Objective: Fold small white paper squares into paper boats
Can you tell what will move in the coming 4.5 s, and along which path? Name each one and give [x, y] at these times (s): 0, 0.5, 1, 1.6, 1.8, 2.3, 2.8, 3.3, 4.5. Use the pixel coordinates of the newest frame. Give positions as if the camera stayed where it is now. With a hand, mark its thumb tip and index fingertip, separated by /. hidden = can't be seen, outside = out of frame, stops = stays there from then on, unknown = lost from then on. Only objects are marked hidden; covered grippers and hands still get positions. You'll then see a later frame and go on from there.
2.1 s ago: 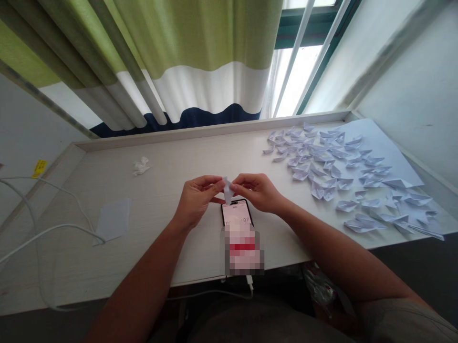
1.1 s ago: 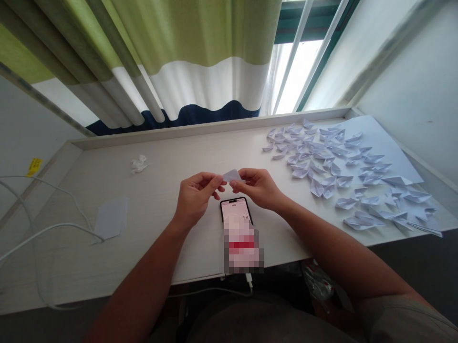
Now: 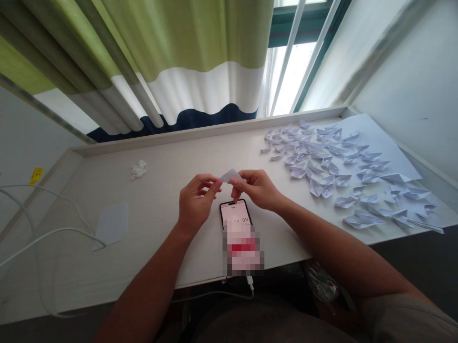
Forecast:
small folded white paper boat: [230, 176] [229, 177] [235, 180] [237, 178] [237, 179] [227, 171] [226, 177] [225, 180] [224, 183]
left hand: [224, 181]/[217, 180] [221, 181]/[219, 177] [227, 185]/[223, 182] [227, 187]/[228, 186] [228, 185]/[225, 182] [223, 177]/[219, 180] [231, 185]/[232, 184] [228, 186]/[229, 175] [228, 186]/[230, 186]
right hand: [228, 180]/[229, 188] [226, 183]/[228, 188] [225, 187]/[224, 185] [228, 183]/[229, 187] [229, 184]/[230, 187] [236, 176]/[237, 173] [236, 179]/[230, 172] [237, 177]/[229, 173] [232, 184]/[228, 185]

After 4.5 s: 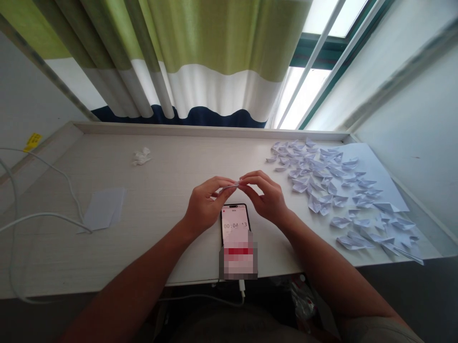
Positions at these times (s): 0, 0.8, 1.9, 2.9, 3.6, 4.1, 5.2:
left hand: [237, 188]/[238, 189] [237, 188]/[228, 180] [234, 188]/[226, 171] [239, 191]/[236, 179] [241, 193]/[236, 186] [239, 194]/[236, 186] [230, 183]/[227, 181]
right hand: [240, 187]/[237, 187] [245, 176]/[237, 183] [242, 180]/[247, 188] [237, 189]/[233, 176] [238, 187]/[233, 183] [236, 191]/[231, 187] [238, 190]/[228, 186]

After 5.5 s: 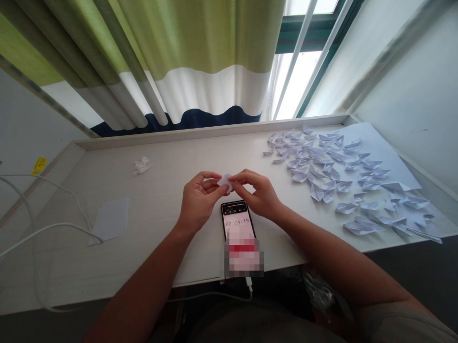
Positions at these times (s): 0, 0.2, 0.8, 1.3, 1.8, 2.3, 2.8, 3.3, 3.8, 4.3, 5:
small folded white paper boat: [225, 182] [228, 183] [228, 187] [226, 183] [227, 185] [225, 184] [231, 187] [230, 187] [231, 187] stops
left hand: [235, 187]/[221, 179] [237, 188]/[222, 174] [241, 192]/[232, 190] [234, 187]/[224, 182] [228, 183]/[223, 175] [233, 189]/[226, 183] [234, 186]/[226, 189] [232, 184]/[225, 184] [233, 185]/[229, 179] [233, 185]/[230, 182] [235, 185]/[230, 185]
right hand: [231, 186]/[227, 183] [229, 185]/[230, 179] [230, 185]/[229, 186] [231, 195]/[222, 181] [229, 196]/[224, 184] [230, 191]/[228, 184] [230, 187]/[232, 185] [231, 185]/[234, 184] [232, 185]/[235, 178] [232, 185]/[231, 186] [233, 182]/[235, 176]

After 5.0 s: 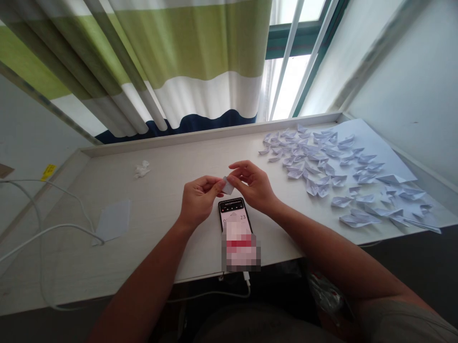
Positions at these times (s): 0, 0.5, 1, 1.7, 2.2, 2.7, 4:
left hand: [228, 181]/[225, 182] [227, 179]/[226, 179] [224, 180]/[222, 177] [226, 180]/[216, 167] [227, 181]/[224, 179] [226, 179]/[223, 183] [229, 188]/[231, 174]

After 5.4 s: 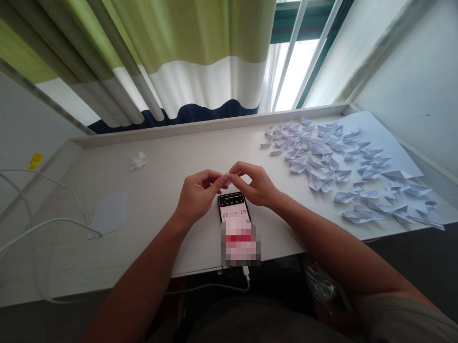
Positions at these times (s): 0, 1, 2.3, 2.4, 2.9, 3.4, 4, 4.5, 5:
small folded white paper boat: [227, 180] [231, 175] [226, 175] [227, 175] [230, 174] [236, 170] [305, 162] [300, 179] [303, 177]
left hand: [232, 178]/[228, 182] [229, 177]/[225, 175] [226, 181]/[226, 181] [225, 180]/[225, 180] [228, 179]/[223, 168] [241, 174]/[240, 177] [329, 162]/[309, 167] [299, 182]/[300, 186] [301, 181]/[303, 185]
right hand: [228, 176]/[230, 183] [237, 165]/[239, 175] [232, 179]/[230, 183] [231, 178]/[230, 181] [228, 177]/[228, 169] [233, 163]/[237, 165] [310, 165]/[306, 157] [312, 178]/[311, 185] [315, 174]/[309, 177]

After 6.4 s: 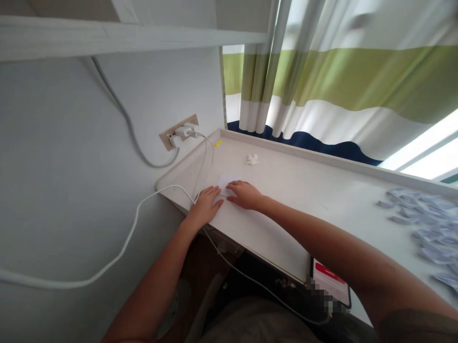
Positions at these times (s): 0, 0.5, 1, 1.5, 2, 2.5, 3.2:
white paper square: [226, 186] [225, 189] [345, 187] [349, 202] [346, 210] [352, 207] [354, 210]
left hand: [221, 200]/[222, 190] [225, 188]/[226, 186] [361, 186]/[342, 184] [358, 201]/[343, 196] [350, 208]/[347, 202] [360, 208]/[348, 197] [361, 208]/[347, 210]
right hand: [229, 198]/[226, 191] [236, 184]/[235, 187] [355, 188]/[354, 188] [367, 204]/[357, 199] [361, 205]/[349, 195] [370, 207]/[358, 206] [379, 207]/[360, 208]

